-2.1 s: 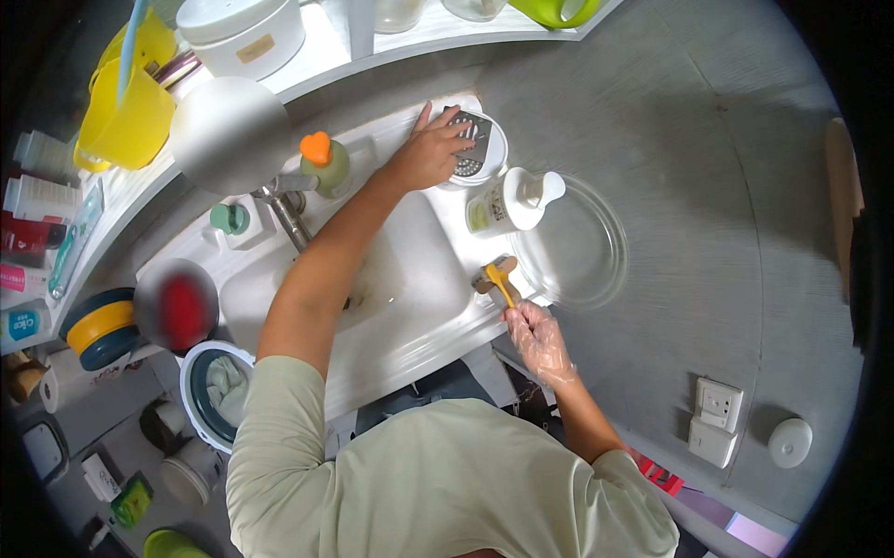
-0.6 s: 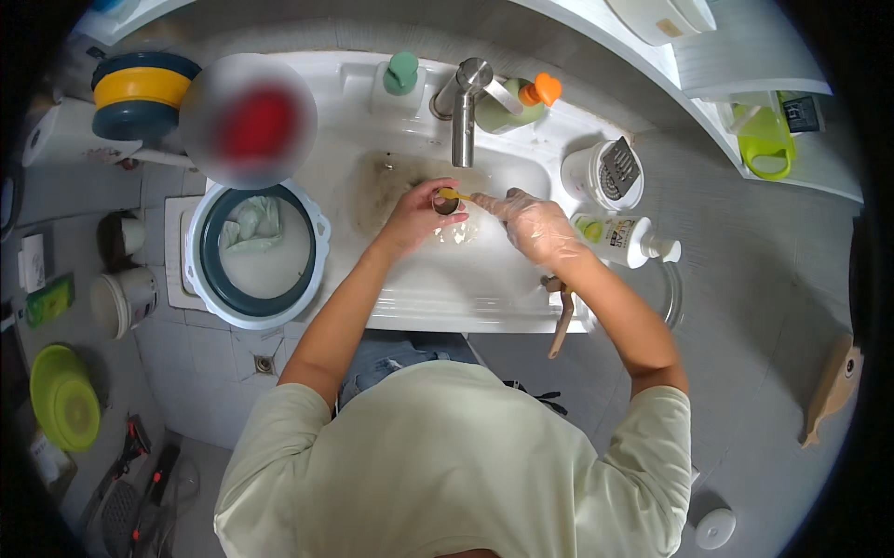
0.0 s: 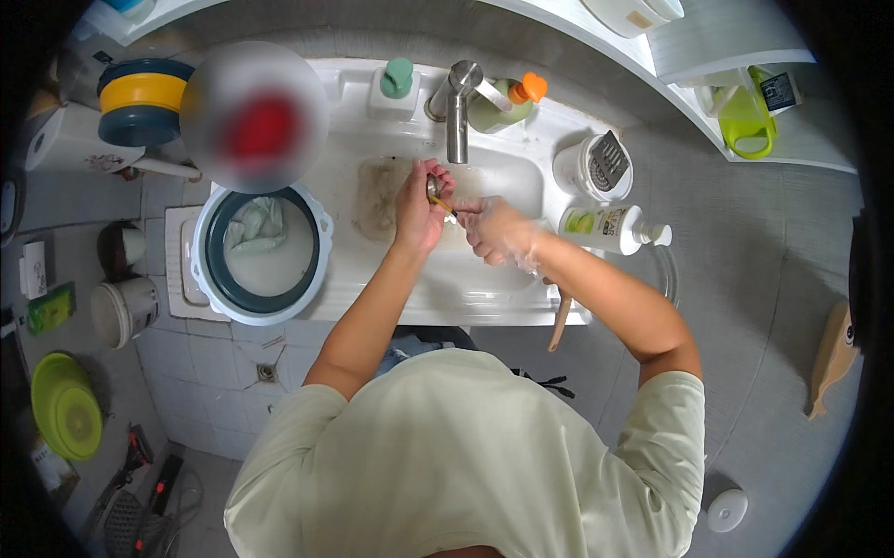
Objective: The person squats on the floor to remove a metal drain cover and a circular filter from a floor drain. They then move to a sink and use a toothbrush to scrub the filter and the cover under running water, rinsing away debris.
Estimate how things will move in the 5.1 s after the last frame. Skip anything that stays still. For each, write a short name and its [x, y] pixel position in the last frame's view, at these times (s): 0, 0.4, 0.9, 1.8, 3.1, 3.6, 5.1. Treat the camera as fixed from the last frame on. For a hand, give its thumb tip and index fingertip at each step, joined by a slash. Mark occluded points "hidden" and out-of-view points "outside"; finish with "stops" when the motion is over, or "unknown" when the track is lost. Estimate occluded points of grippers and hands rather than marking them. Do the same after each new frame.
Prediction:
yellow toothbrush: [451, 211] [455, 186] [451, 182] [461, 181] [461, 179] [484, 177] [440, 199]
round metal drain filter: [434, 188] [435, 191] [427, 169] [437, 163] [435, 161] [434, 167] [441, 175]
left hand: [416, 162]/[435, 162] [423, 158]/[439, 172] [406, 136]/[429, 148] [426, 130]/[439, 140] [404, 118]/[437, 144] [422, 140]/[435, 147] [420, 156]/[437, 160]
right hand: [472, 225]/[451, 207] [504, 199]/[473, 180] [503, 201]/[477, 185] [491, 192]/[495, 196] [456, 183]/[462, 189] [499, 193]/[488, 190] [470, 230]/[445, 194]

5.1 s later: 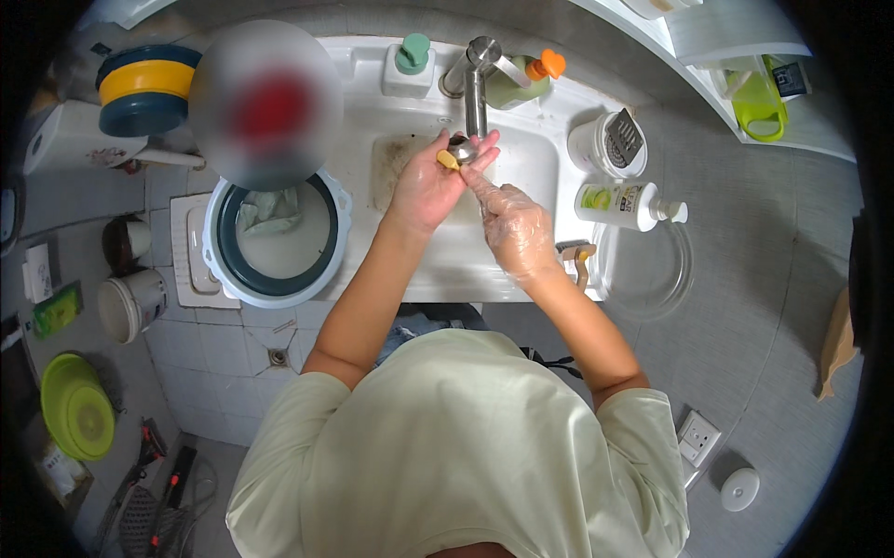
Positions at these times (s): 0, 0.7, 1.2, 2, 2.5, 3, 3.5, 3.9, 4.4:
yellow toothbrush: [462, 173] [476, 163] [487, 143] [500, 132] [461, 168] [479, 136] [519, 202] [537, 245] [539, 254]
round metal drain filter: [462, 149] [449, 138] [456, 140] [449, 138] [441, 139] [448, 144] [429, 170] [447, 182] [469, 197]
left hand: [440, 130]/[458, 135] [431, 121]/[446, 119] [435, 122]/[452, 121] [429, 121]/[454, 113] [421, 119]/[441, 117] [422, 118]/[460, 115] [434, 175]/[433, 174] [453, 197]/[453, 181] [471, 204]/[474, 184]
right hand: [493, 205]/[468, 169] [501, 196]/[482, 156] [506, 180]/[487, 142] [514, 167]/[506, 136] [498, 201]/[470, 167] [500, 175]/[483, 139] [530, 220]/[525, 205] [543, 259]/[539, 245] [543, 266]/[540, 255]

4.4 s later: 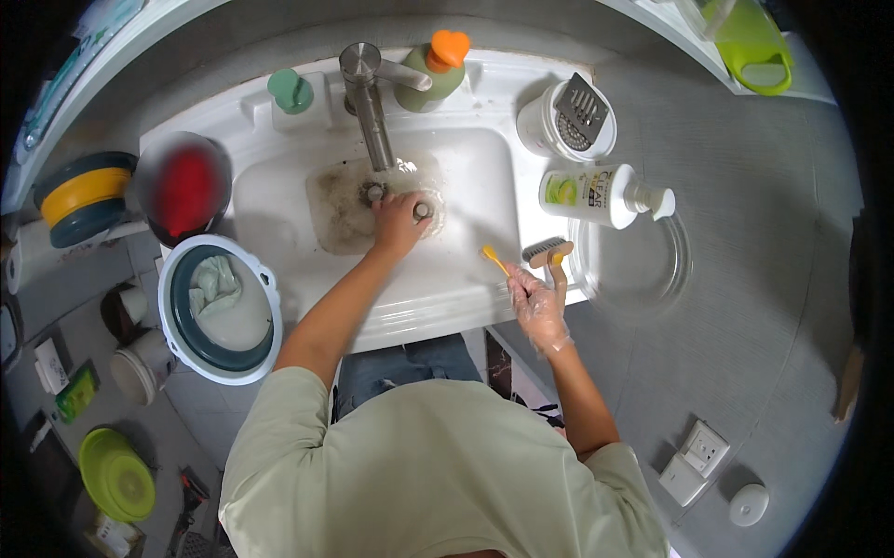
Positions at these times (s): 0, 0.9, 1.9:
yellow toothbrush: [503, 268] [537, 278] [460, 233]
round metal drain filter: [422, 211] [507, 170] [576, 122]
left hand: [425, 219]/[423, 197] [504, 172]/[515, 150] [426, 220]/[425, 213]
right hand: [509, 282]/[505, 268] [545, 296]/[536, 276] [471, 243]/[472, 240]

